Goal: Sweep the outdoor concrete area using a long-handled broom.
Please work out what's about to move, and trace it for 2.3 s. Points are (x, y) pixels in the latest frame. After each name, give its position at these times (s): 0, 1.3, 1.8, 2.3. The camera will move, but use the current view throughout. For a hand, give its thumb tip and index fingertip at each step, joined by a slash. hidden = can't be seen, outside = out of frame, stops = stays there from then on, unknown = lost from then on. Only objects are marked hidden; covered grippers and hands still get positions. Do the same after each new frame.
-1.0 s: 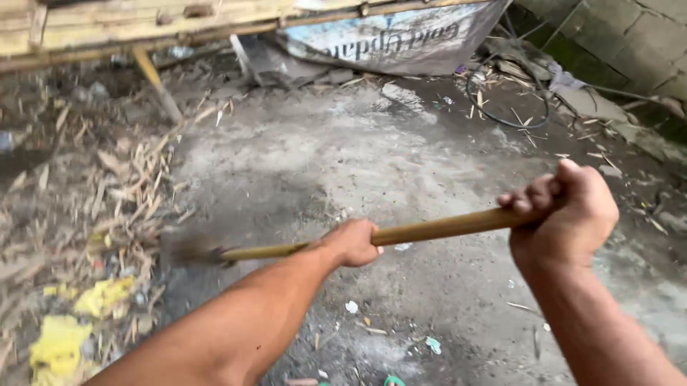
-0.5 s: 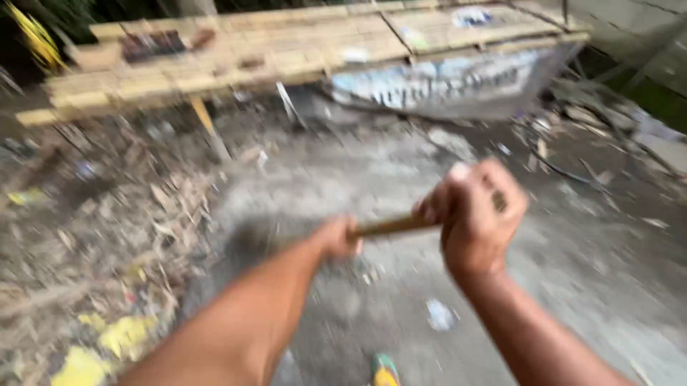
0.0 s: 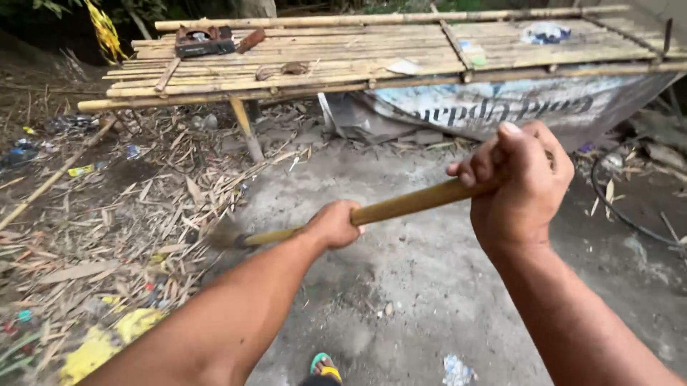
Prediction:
long bamboo-handled broom: (360, 217) (254, 194) (254, 145) (280, 200)
left hand: (361, 229)/(358, 223) (253, 225)/(243, 226) (251, 175)/(244, 174) (265, 237)/(251, 236)
right hand: (512, 126)/(510, 155) (267, 44)/(279, 56) outside/(300, 14) (278, 50)/(292, 59)

